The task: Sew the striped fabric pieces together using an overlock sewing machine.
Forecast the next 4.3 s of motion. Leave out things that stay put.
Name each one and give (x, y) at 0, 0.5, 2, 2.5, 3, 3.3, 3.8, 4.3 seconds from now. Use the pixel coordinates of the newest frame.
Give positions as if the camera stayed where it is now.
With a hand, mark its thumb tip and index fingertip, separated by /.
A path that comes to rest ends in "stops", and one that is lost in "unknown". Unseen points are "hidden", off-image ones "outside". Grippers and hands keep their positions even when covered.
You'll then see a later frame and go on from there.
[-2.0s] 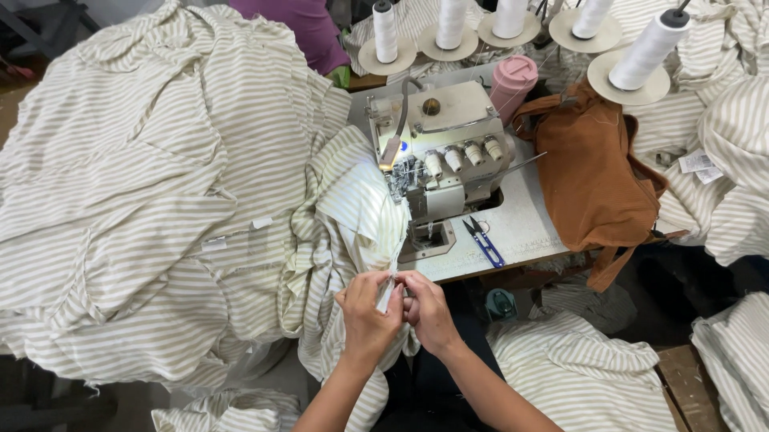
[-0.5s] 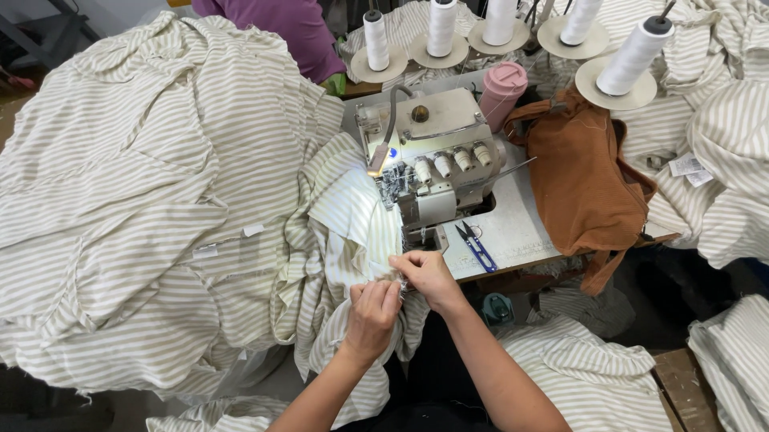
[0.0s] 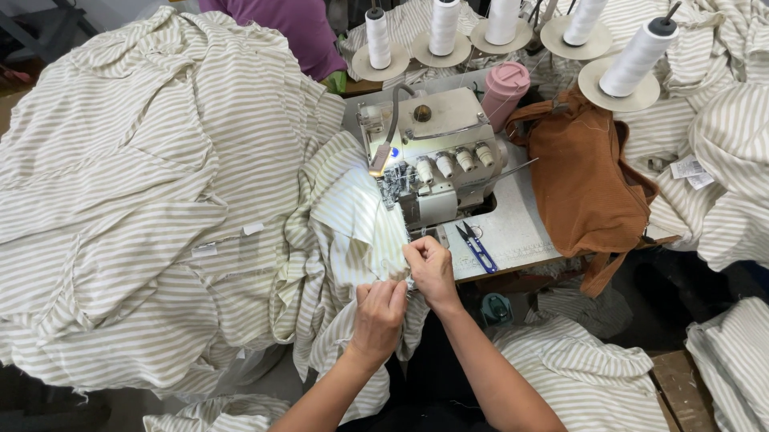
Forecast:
beige and white striped garment: (357, 254) (356, 254) (374, 261) (376, 261) (373, 257) (375, 261) (358, 243) (353, 241)
left hand: (397, 285)/(404, 288) (397, 285)/(405, 296) (368, 232)/(369, 232) (367, 244)/(363, 236) (364, 220)/(360, 216) (358, 222)/(356, 211) (403, 240)/(412, 229) (399, 240)/(409, 225)
right hand: (406, 247)/(408, 257) (398, 249)/(404, 263) (411, 252)/(408, 260) (415, 260)/(409, 267) (410, 237)/(407, 242) (410, 237)/(408, 241) (410, 238)/(410, 240) (408, 235)/(412, 235)

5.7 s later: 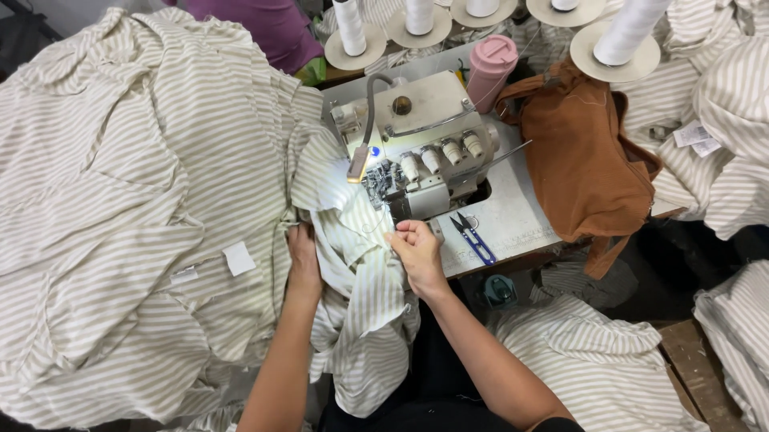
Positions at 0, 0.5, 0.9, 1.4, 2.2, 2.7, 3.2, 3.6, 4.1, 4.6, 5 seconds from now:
beige and white striped garment: (351, 254) (334, 257) (332, 256) (333, 250) (345, 248) (341, 240) (346, 240) stops
left hand: (324, 235)/(324, 224) (373, 239)/(375, 234) (379, 239)/(379, 237) (376, 232)/(376, 233) (375, 233)/(372, 232) (380, 233)/(380, 234) (382, 226)/(384, 225) (380, 228)/(381, 227) (375, 222)/(376, 221) stops
right hand: (387, 231)/(397, 225) (384, 246)/(392, 234) (387, 243)/(389, 235) (390, 240)/(391, 231) (380, 251)/(389, 259) (387, 251)/(396, 260) (387, 244)/(394, 252) (388, 246)/(394, 254) (385, 241)/(391, 247) (384, 239)/(387, 244) (392, 236)/(393, 247)

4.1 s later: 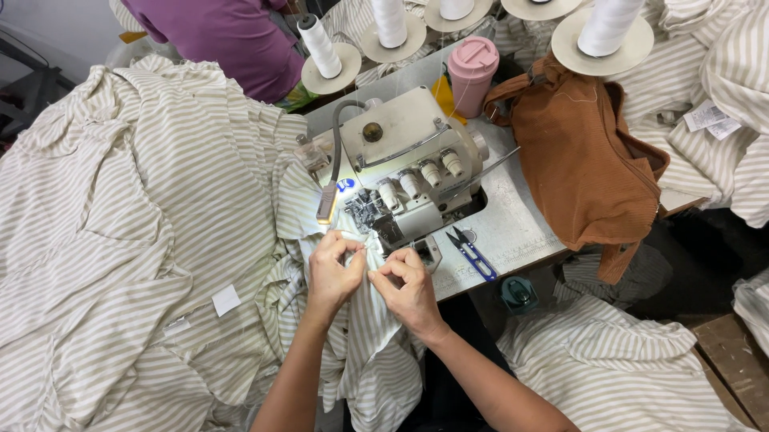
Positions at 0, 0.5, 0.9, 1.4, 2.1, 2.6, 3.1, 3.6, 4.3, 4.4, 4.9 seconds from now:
beige and white striped garment: (336, 274) (336, 275) (336, 274) (329, 276) (321, 275) stops

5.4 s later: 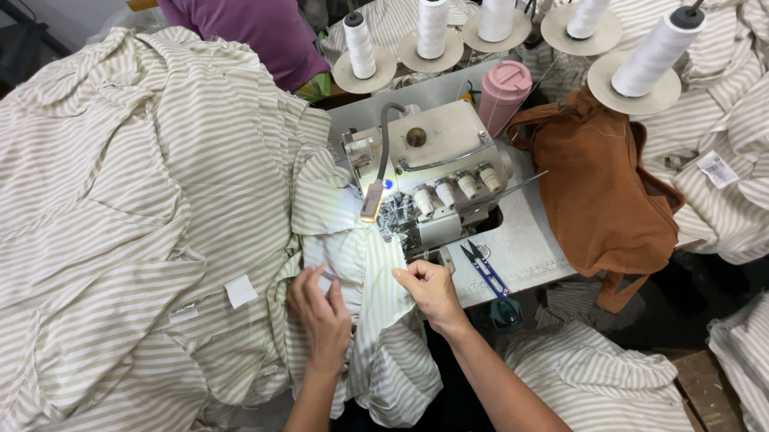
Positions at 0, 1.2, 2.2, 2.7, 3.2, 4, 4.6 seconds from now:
left hand: (335, 285)/(324, 272) (408, 314)/(389, 316) (388, 300)/(386, 306) (391, 298)/(395, 298) (406, 316)/(396, 293) (335, 286)/(336, 296) (323, 263)/(325, 271)
right hand: (396, 271)/(408, 288) (391, 323)/(398, 336) (398, 307)/(397, 297) (399, 303)/(393, 294) (394, 290)/(390, 295) (396, 299)/(399, 303) (388, 270)/(386, 274)

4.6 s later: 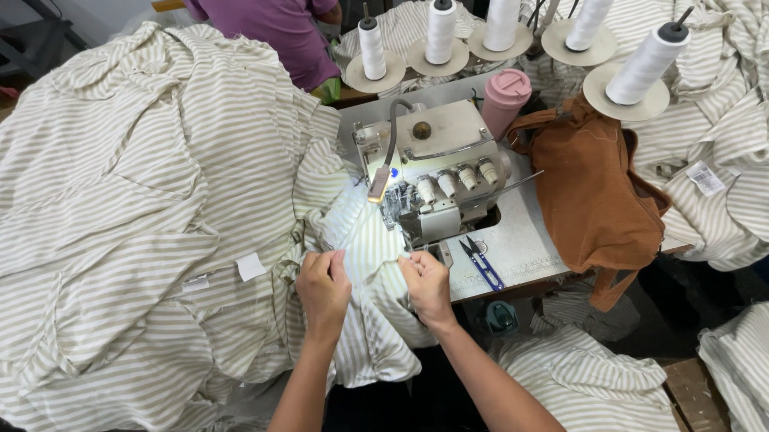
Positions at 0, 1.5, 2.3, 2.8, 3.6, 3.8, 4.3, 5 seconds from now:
beige and white striped garment: (356, 258) (345, 254) (356, 251) (345, 267) (339, 264) stops
left hand: (339, 251)/(340, 259) (399, 255)/(399, 232) (393, 283)/(362, 253) (312, 252)/(315, 255) (397, 275)/(399, 270) (397, 274)/(401, 273) stops
right hand: (402, 260)/(400, 264) (402, 254)/(402, 255) (408, 259)/(406, 264) (396, 273)/(390, 271) (395, 281)/(391, 271) (399, 285)/(393, 271) (406, 278)/(393, 271) (407, 272)/(392, 270)

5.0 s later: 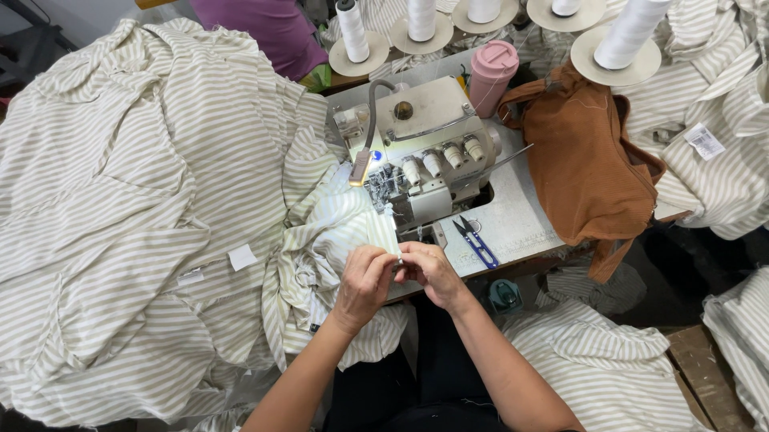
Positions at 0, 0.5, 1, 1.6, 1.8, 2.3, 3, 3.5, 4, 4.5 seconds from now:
left hand: (392, 260)/(395, 258) (388, 256)/(391, 256) (387, 250)/(389, 250) (389, 235)/(390, 237) (391, 235)/(390, 237) (390, 227)/(387, 227) stops
right hand: (402, 254)/(387, 254) (400, 249)/(386, 252) (382, 252)/(379, 246) (385, 246)/(384, 251) (383, 246)/(384, 254) (384, 238)/(383, 255) (376, 244)/(373, 257) (387, 244)/(383, 254) (396, 219)/(388, 215) (402, 219)/(393, 221)

